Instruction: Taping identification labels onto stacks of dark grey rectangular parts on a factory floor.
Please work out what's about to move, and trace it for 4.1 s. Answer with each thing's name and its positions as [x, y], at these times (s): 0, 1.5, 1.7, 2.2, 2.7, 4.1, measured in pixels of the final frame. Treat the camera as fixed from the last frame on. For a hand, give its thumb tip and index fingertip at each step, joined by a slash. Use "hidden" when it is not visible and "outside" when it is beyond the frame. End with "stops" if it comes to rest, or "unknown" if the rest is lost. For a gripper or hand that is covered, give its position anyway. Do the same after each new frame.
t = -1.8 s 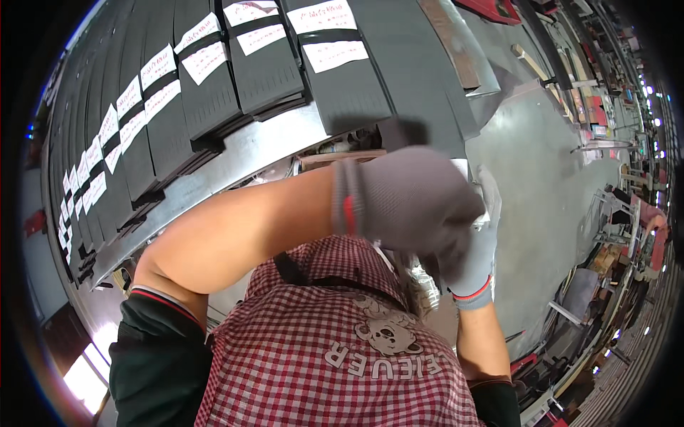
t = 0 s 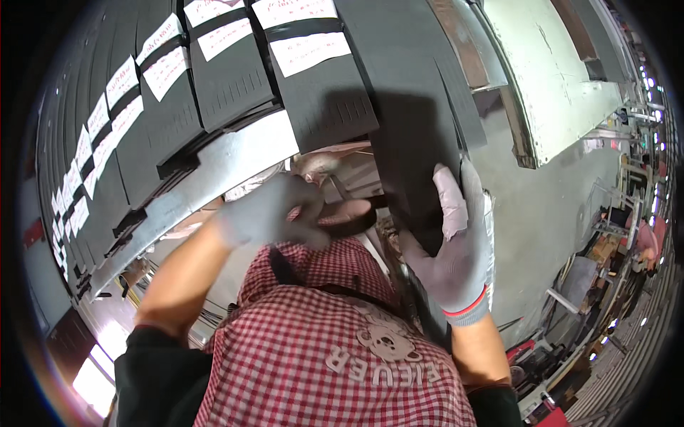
taped bundle of dark grey strips: [417, 149] [428, 193] [437, 222] [454, 276] [440, 225] [444, 196]
roll of black tape: hidden [493, 272] [482, 237] [493, 229] hidden hidden
left hand: [328, 248]/[325, 229] [427, 309]/[408, 307] [440, 263]/[400, 277] [446, 268]/[421, 252] [387, 197]/[391, 191] [402, 197]/[393, 198]
right hand: [406, 229]/[443, 167] [506, 280]/[493, 277] [494, 260]/[479, 260] [496, 277]/[495, 265] [453, 182]/[444, 169] [415, 222]/[433, 175]

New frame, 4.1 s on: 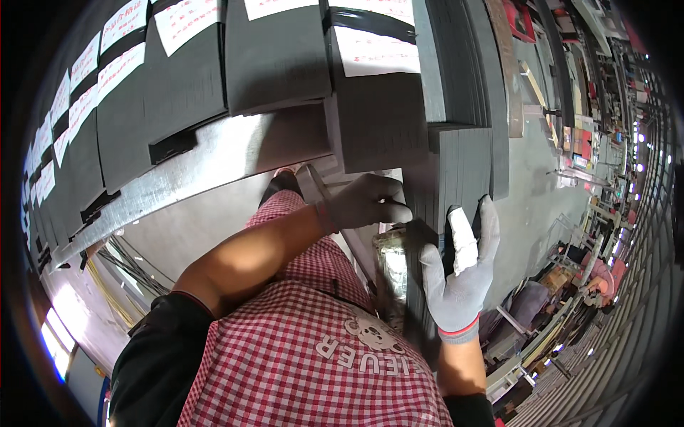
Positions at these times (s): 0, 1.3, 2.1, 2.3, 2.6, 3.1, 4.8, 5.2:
taped bundle of dark grey strips: [449, 224] [450, 288] [450, 288] [446, 281] [442, 318] hidden hidden hidden
roll of black tape: hidden [511, 240] [479, 215] hidden hidden hidden hidden hidden
left hand: [405, 215]/[394, 213] [477, 251]/[493, 226] [440, 268]/[490, 242] [424, 263]/[416, 198] [445, 285]/[416, 208] unknown
right hand: [425, 248]/[453, 209] [520, 222]/[507, 207] [457, 233]/[460, 225] [449, 288]/[453, 278] [435, 329]/[450, 314] [358, 364]/[378, 326] unknown

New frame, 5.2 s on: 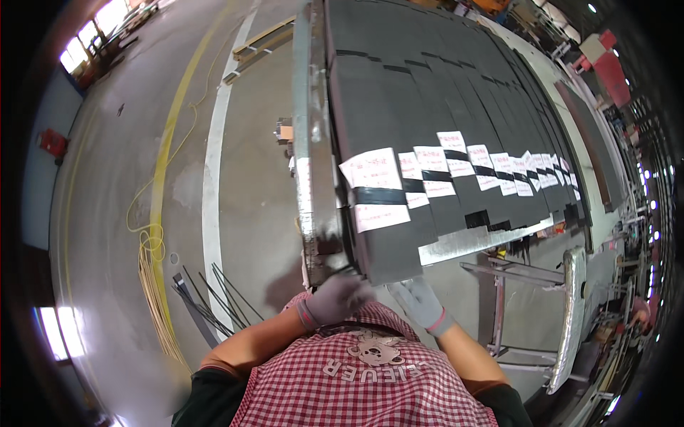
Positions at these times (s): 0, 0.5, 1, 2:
taped bundle of dark grey strips: [366, 128] [356, 98] stops
left hand: [368, 293]/[368, 296] [398, 303]/[401, 298] [432, 298]/[435, 290] [538, 233]/[533, 199]
right hand: [393, 284]/[386, 284] [404, 258]/[402, 254] [487, 233]/[487, 238] [568, 178]/[564, 179]

